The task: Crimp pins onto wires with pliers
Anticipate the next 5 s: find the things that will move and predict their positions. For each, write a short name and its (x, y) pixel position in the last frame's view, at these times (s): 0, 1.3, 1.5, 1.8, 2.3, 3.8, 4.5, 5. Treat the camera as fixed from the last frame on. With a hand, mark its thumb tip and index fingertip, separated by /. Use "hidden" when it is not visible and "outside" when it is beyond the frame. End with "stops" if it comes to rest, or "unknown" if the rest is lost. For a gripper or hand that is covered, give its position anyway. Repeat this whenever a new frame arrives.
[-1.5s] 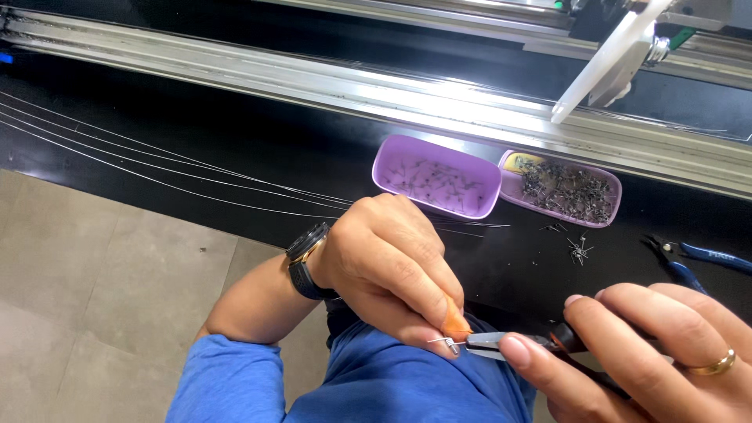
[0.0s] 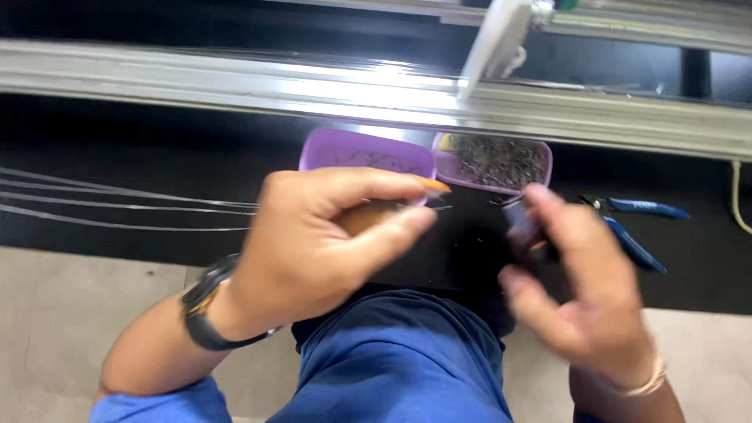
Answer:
black-handled flat-nose pliers: (529, 235) (553, 229) (536, 230) (600, 253) (605, 370) (583, 349) (534, 290) (529, 302)
wooden-handled awl tool: (376, 215) (424, 260) (435, 267) (450, 274) (512, 314) (471, 284) (422, 257) (417, 268)
small coiled wire pin: hidden hidden hidden (548, 233) (562, 299) (534, 262) (494, 235) (487, 251)
left hand: (425, 214)/(434, 189) (449, 262)/(469, 224) (461, 271)/(481, 235) (486, 284)/(503, 240) (544, 319)/(564, 279) (523, 290)/(537, 247) (472, 271)/(486, 229) (466, 286)/(479, 245)
right hand: (513, 275)/(532, 202) (563, 235)/(540, 217) (552, 238)/(527, 219) (560, 232)/(574, 229) (564, 303)/(602, 333) (537, 318)/(567, 316) (530, 318)/(551, 248) (541, 332)/(514, 258)

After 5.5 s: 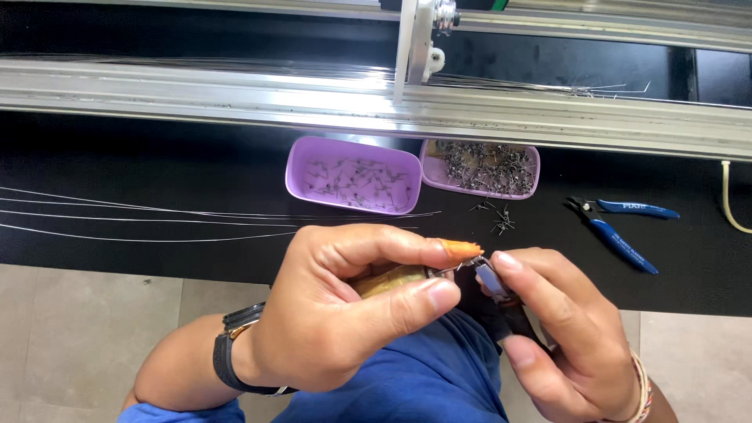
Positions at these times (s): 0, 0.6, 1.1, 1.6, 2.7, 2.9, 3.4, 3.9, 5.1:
black-handled flat-nose pliers: (511, 308) (517, 307) (500, 304) (521, 313) (531, 316) (516, 329) (480, 347) (498, 310) (595, 237)
wooden-handled awl tool: (397, 280) (413, 277) (427, 275) (393, 279) (353, 285) (344, 330) (354, 377) (336, 291) (317, 201)
small coiled wire pin: (470, 262) (463, 233) (477, 249) (470, 259) (408, 279) (379, 339) (380, 379) (393, 299) hidden
left hand: (445, 297)/(456, 261) (450, 274)/(456, 254) (443, 300)/(463, 266) (444, 293)/(459, 257) (420, 304)/(404, 272) (395, 349)/(380, 320) (368, 400)/(380, 363) (394, 330)/(387, 282) (340, 184)/(352, 145)
right hand: (515, 340)/(506, 263) (509, 331)/(531, 269) (486, 314)/(511, 272) (529, 359)/(504, 269) (531, 354)/(519, 282) (517, 361)/(492, 327) (457, 355)/(429, 364) (504, 351)/(474, 304) (571, 234)/(567, 216)

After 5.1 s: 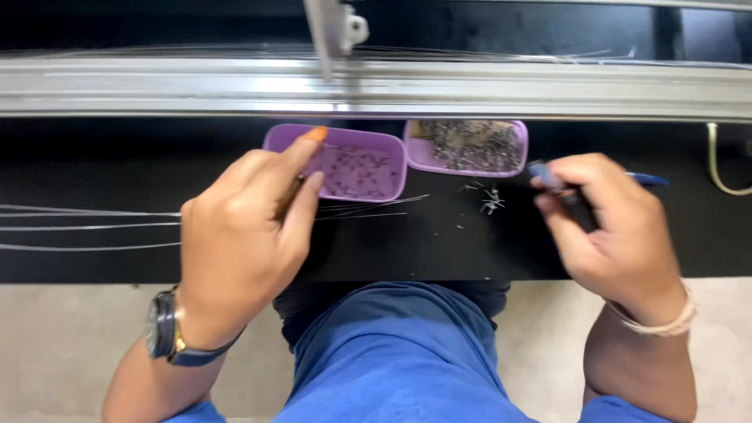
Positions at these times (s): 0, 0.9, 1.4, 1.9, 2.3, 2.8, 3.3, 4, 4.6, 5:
black-handled flat-nose pliers: (566, 197) (590, 209) (608, 290) (565, 290) (481, 251) (470, 253) (484, 277) (484, 276) (460, 268) (485, 291)
wooden-handled awl tool: (289, 196) (401, 276) (457, 293) (406, 266) (357, 261) (355, 279) (342, 284) (348, 309) (364, 279) (337, 282)
small coiled wire pin: hidden (517, 217) (521, 249) (470, 231) (428, 221) (435, 230) (417, 249) (405, 255) (418, 231) (421, 242)
left hand: (311, 176)/(317, 135) (447, 273)/(456, 231) (504, 290)/(512, 247) (464, 263)/(466, 216) (413, 265)/(420, 213) (412, 281)/(417, 233) (394, 293)/(400, 253) (394, 267)/(396, 241) (389, 306)/(403, 266) (394, 293)/(407, 247)
right hand: (544, 197)/(539, 181) (531, 212)/(555, 198) (530, 258)/(581, 265) (524, 292)/(517, 268) (472, 284)/(489, 225) (469, 274)/(478, 233) (498, 316)/(473, 236) (484, 315)/(484, 238) (452, 288)/(467, 251) (502, 323)/(454, 253)

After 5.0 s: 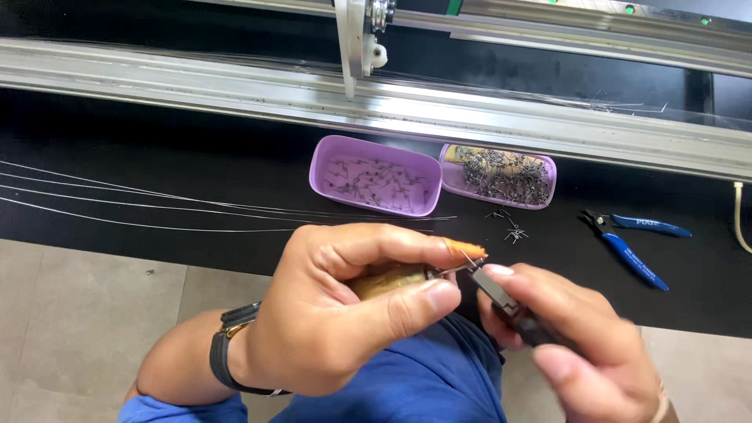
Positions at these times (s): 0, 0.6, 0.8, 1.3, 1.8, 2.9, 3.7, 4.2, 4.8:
black-handled flat-nose pliers: (523, 321) (507, 318) (506, 328) (550, 323) (485, 344) (499, 284) (598, 236) (529, 225) (539, 245)
wooden-handled awl tool: (394, 281) (396, 287) (395, 283) (378, 286) (341, 360) (360, 247) (336, 216) (365, 232) (408, 265)
small coiled wire pin: (471, 261) (473, 265) (481, 278) (443, 268) (358, 370) (423, 232) (385, 169) hidden hidden
left hand: (446, 300)/(463, 261) (451, 299)/(459, 267) (460, 298)/(458, 277) (444, 308)/(438, 272) (358, 383)/(361, 346) (413, 258)/(418, 230) (373, 193)/(382, 158) (396, 219)/(403, 173) (435, 262)/(450, 221)
right hand: (537, 356)/(496, 279) (509, 353)/(504, 281) (517, 362)/(502, 292) (547, 364)/(541, 283) (463, 341)/(444, 350) (501, 315)/(493, 243) (567, 241)/(569, 215) (531, 232)/(524, 216) (547, 247)/(530, 234)

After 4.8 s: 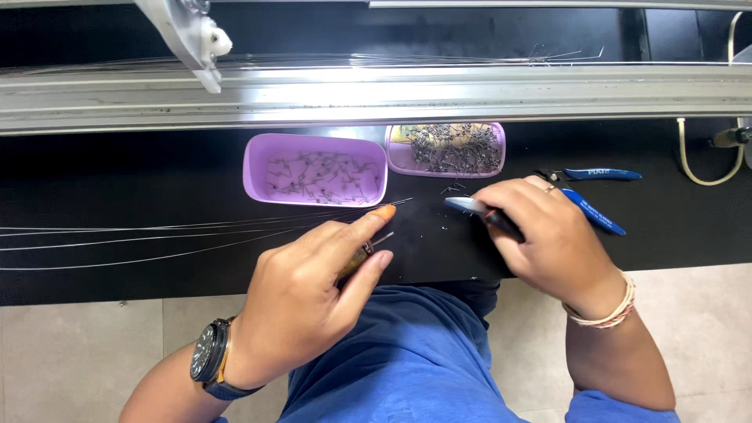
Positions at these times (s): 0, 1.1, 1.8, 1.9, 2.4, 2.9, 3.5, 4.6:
black-handled flat-nose pliers: (491, 214) (490, 234) (568, 270) (558, 283) (515, 262) (462, 259) (472, 284) (450, 292)
wooden-handled awl tool: (354, 262) (378, 270) (435, 303) (434, 302) (363, 265) (337, 275) (324, 288) (346, 281)
small coiled wire pin: hidden hidden (497, 258) (493, 259) (434, 233) (421, 230) (404, 254) (404, 235)
left hand: (382, 254)/(389, 209) (408, 268)/(416, 223) (477, 297)/(485, 257) (476, 295)/(481, 258) (418, 273)/(427, 228) (397, 279)/(405, 229) (383, 298)/(391, 254) (368, 310)/(392, 267)
right hand: (499, 215)/(480, 204) (503, 234)/(475, 224) (505, 264)/(549, 254) (502, 265)/(548, 264) (510, 300)/(485, 227) (451, 280)/(466, 232) (483, 323)/(461, 237) (451, 323)/(444, 247)

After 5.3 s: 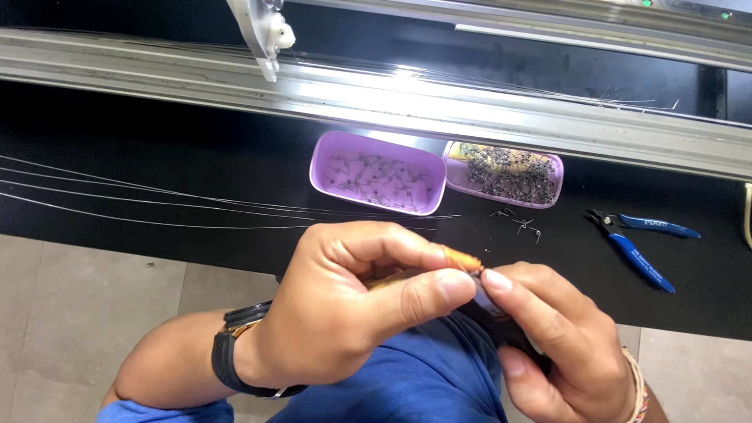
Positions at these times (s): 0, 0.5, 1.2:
black-handled flat-nose pliers: (505, 323) (534, 322) (482, 347)
wooden-handled awl tool: (392, 280) (381, 294) (338, 380)
small coiled wire pin: (479, 271) (446, 292) (370, 376)
left hand: (459, 295)/(459, 275) (451, 322)/(444, 279) (351, 401)/(362, 369)
right hand: (510, 353)/(495, 282) (536, 367)/(521, 283) (460, 353)/(434, 361)

